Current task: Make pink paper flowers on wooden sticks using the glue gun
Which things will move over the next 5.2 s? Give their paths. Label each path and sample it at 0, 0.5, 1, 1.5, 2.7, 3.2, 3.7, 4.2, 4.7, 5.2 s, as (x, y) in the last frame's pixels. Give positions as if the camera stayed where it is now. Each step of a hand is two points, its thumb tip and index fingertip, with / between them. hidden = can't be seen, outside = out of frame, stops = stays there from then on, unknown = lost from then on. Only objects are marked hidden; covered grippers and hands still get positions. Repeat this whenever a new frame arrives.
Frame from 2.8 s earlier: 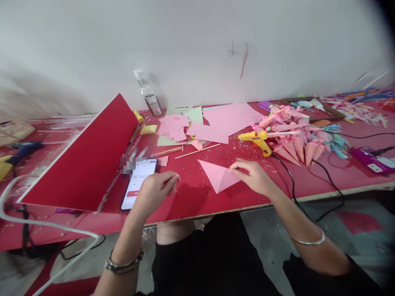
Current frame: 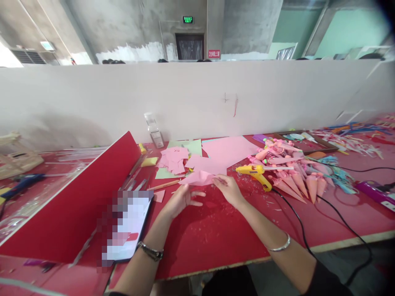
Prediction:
pink origami paper triangle: (199, 178) (197, 178) (202, 178) (206, 176) (203, 176) (206, 179) (206, 184) (203, 181) (201, 180) (206, 185)
left hand: (190, 182)/(199, 179) (196, 181)/(196, 186) (202, 185)/(203, 189) (168, 189)/(173, 197) (203, 183)/(203, 190) (203, 185)/(202, 189) (207, 189)/(206, 183) (203, 186)/(205, 185) (204, 185)/(203, 192) (204, 187)/(202, 198)
right hand: (213, 180)/(210, 184) (209, 184)/(208, 177) (206, 186)/(203, 188) (209, 184)/(210, 189) (209, 183)/(211, 190) (207, 187)/(208, 189) (205, 192)/(202, 190) (211, 181)/(209, 182) (207, 187)/(205, 185) (208, 185)/(206, 189)

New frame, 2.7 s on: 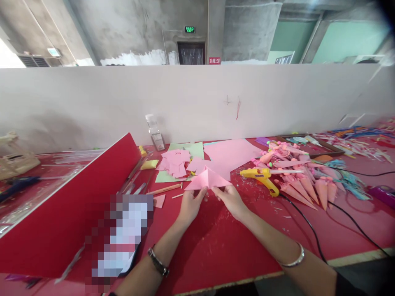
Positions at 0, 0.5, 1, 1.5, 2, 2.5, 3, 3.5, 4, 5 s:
pink origami paper triangle: (207, 179) (210, 183) (210, 188) (207, 185) (205, 184) (210, 189) (213, 197) (215, 202) (216, 203) (204, 193)
left hand: (207, 187)/(207, 195) (207, 189)/(206, 193) (211, 193)/(211, 187) (208, 189)/(209, 189) (208, 189)/(207, 197) (208, 191)/(206, 203) (207, 191)/(204, 206) (211, 194)/(205, 209) (212, 195)/(210, 198) (206, 188)/(204, 199)
right hand: (213, 187)/(216, 194) (211, 191)/(212, 194) (209, 197)/(206, 195) (216, 185)/(214, 185) (211, 192)/(209, 189) (212, 189)/(211, 193) (210, 193)/(209, 199) (212, 189)/(215, 198) (216, 185)/(213, 188) (214, 189)/(210, 185)

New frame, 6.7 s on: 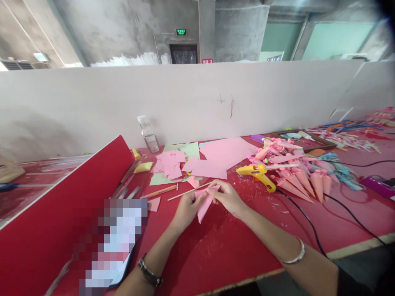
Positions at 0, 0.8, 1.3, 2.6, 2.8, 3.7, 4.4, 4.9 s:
pink origami paper triangle: (206, 203) (200, 189) (200, 189) (204, 191) (203, 191) (206, 187) (205, 185) (206, 190)
left hand: (209, 194)/(205, 207) (195, 187)/(200, 202) (196, 189)/(199, 201) (200, 187)/(200, 207) (198, 186)/(200, 206) (208, 194)/(211, 206) (207, 193)/(210, 203) (209, 197)/(210, 209)
right hand: (208, 190)/(209, 192) (203, 208)/(198, 185) (207, 200)/(201, 188) (214, 191)/(202, 189) (212, 195)/(201, 191) (209, 188)/(211, 185) (210, 186)/(211, 196) (208, 192)/(210, 201)

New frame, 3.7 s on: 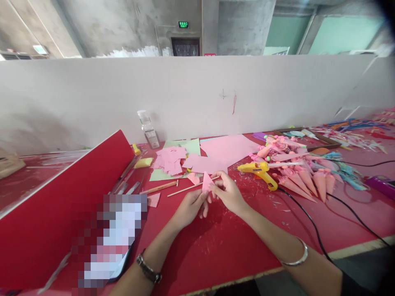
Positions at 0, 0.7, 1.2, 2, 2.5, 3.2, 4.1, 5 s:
pink origami paper triangle: (207, 183) (206, 182) (206, 186) (208, 186) (182, 205) (176, 208) stops
pink rectangular paper sheet: (206, 164) (206, 164) (206, 164) (206, 164) (206, 164) (206, 164) (203, 162) (202, 186)
left hand: (208, 191)/(211, 203) (208, 190)/(210, 200) (209, 194)/(209, 206) (212, 194)/(213, 207) (175, 200)/(170, 203) (169, 219)/(169, 205) (185, 231)/(185, 214) (184, 233)/(180, 208)
right hand: (210, 185)/(211, 182) (210, 183)/(211, 192) (208, 189)/(211, 198) (209, 186)/(212, 201) (205, 194)/(209, 206) (202, 172)/(202, 166) (208, 171)/(208, 167) (224, 180)/(218, 179)

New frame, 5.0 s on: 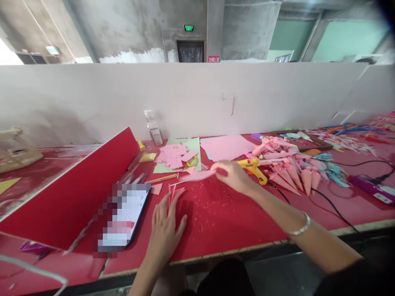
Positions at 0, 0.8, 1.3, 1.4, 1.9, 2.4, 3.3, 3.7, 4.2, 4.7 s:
pink rectangular paper sheet: (197, 175) (221, 213) (217, 213) (217, 213) (218, 212) (217, 212) (217, 209) (219, 208) (219, 207) (217, 199)
left hand: (181, 216)/(179, 195) (213, 225)/(212, 201) (217, 225)/(212, 201) (217, 225)/(212, 201) (221, 232)/(211, 200) (218, 234)/(213, 207) (218, 244)/(219, 214) (218, 245)/(218, 213) (218, 245)/(219, 213) (221, 247)/(221, 212)
right hand: (217, 172)/(212, 172) (233, 218)/(231, 223) (215, 209)/(218, 207) (215, 207)/(219, 207) (214, 204)/(219, 205) (215, 204)/(220, 205) (225, 216)/(219, 210) (235, 249)/(222, 236) (245, 209)/(239, 201) (228, 225)/(223, 207)

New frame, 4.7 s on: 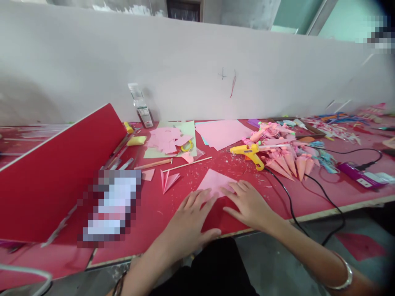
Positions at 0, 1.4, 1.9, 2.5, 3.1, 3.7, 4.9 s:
pink rectangular paper sheet: (215, 184) (209, 209) (208, 201) (207, 200) (203, 202) (207, 204) (215, 196)
left hand: (218, 230)/(218, 197) (194, 229)/(205, 219) (199, 215)/(195, 217) (192, 222)/(209, 214) (171, 228)/(194, 218) (168, 233)/(188, 220) (206, 200)/(210, 191)
right hand: (225, 209)/(220, 192) (223, 228)/(214, 213) (211, 212)/(216, 213) (211, 207)/(216, 208) (211, 216)/(196, 217) (252, 218)/(224, 213) (225, 181)/(216, 185)

